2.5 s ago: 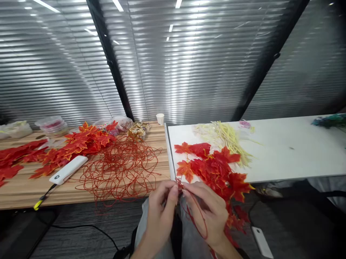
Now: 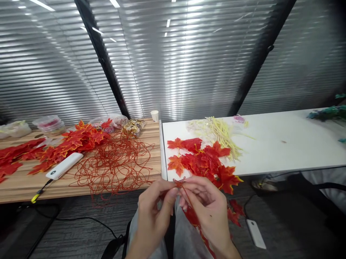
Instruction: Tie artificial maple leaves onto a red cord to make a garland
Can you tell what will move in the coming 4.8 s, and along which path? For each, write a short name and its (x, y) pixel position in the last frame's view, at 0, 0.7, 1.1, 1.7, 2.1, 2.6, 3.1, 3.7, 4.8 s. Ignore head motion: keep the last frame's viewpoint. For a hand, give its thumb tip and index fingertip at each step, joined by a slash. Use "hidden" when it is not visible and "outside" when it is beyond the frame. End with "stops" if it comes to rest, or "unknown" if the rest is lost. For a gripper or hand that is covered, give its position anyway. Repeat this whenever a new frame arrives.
red maple leaf garland on red cord: (209, 168) (206, 163) (204, 163) (198, 165) (194, 166) (194, 166) (191, 164) (186, 161) (192, 158)
left hand: (173, 192)/(178, 196) (175, 183)/(180, 180) (173, 180)/(177, 179) (166, 186)/(170, 181) (162, 184)/(167, 185) (162, 177)/(163, 181) (155, 171)/(157, 176) (152, 176)/(153, 179) (138, 166)/(144, 166)
right hand: (183, 190)/(184, 183) (182, 187)/(181, 178) (175, 186)/(173, 177) (169, 186)/(166, 179) (169, 182)/(165, 185) (167, 179)/(162, 183) (168, 181)/(158, 172) (157, 179)/(153, 175) (168, 168)/(164, 163)

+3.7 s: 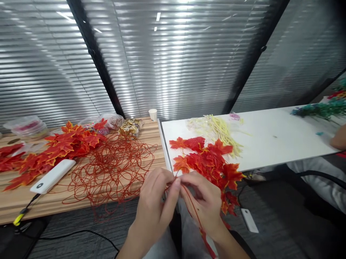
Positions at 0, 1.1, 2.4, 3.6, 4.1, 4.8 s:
red maple leaf garland on red cord: (212, 166) (222, 163) (224, 169) (220, 167) (217, 166) (220, 171)
left hand: (175, 185)/(178, 189) (162, 175)/(168, 176) (180, 168)/(184, 169) (175, 172)/(178, 177) (175, 172)/(176, 179) (173, 167)/(174, 172)
right hand: (179, 187)/(177, 184) (193, 174)/(189, 170) (191, 176)/(182, 163) (183, 171)/(174, 174) (180, 176)/(175, 180) (178, 165)/(176, 172)

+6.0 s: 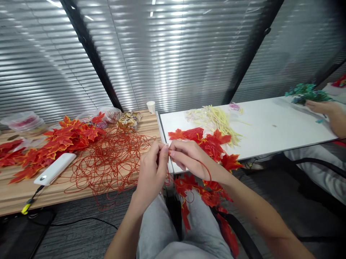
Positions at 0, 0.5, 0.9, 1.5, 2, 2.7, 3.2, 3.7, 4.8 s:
left hand: (168, 148)/(169, 159) (158, 147)/(163, 154) (157, 153)/(158, 154) (167, 155)/(168, 155) (171, 155)/(172, 149) (161, 154)/(161, 152) (165, 156)/(165, 152) (165, 157)/(166, 157) (162, 159)/(165, 158)
right hand: (169, 152)/(179, 163) (173, 151)/(176, 162) (177, 149)/(177, 160) (176, 150)/(177, 162) (175, 153)/(172, 161) (178, 154)/(177, 165) (178, 153)/(173, 161) (177, 151)/(172, 158) (177, 151)/(176, 161)

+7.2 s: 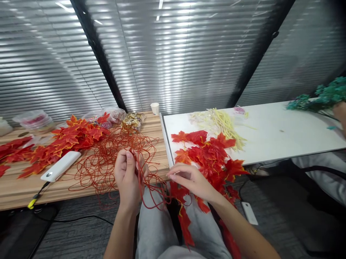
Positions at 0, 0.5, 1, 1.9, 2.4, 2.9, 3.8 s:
left hand: (133, 151)/(134, 159) (118, 152)/(120, 158) (116, 153)/(118, 157) (139, 157)/(138, 157) (142, 161)/(145, 160) (142, 166)/(146, 165) (170, 167)/(176, 165)
right hand: (171, 177)/(166, 177) (172, 204)/(171, 206) (184, 187)/(181, 194) (177, 173)/(172, 182) (197, 166)/(192, 169) (207, 176)/(203, 171) unknown

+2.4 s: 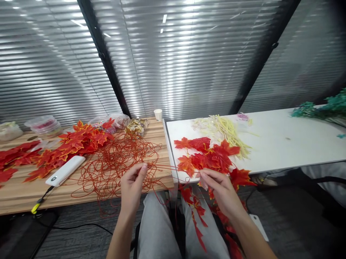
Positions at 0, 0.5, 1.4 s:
left hand: (146, 167)/(148, 167) (145, 172)/(149, 172) (174, 175)/(179, 172)
right hand: (201, 174)/(196, 177) (211, 185)/(207, 180) unknown

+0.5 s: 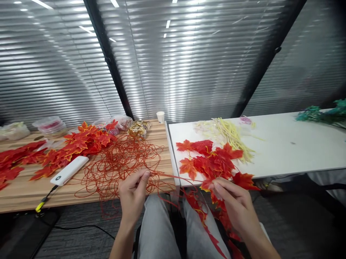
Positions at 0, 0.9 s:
left hand: (148, 173)/(152, 173) (176, 177)/(182, 174)

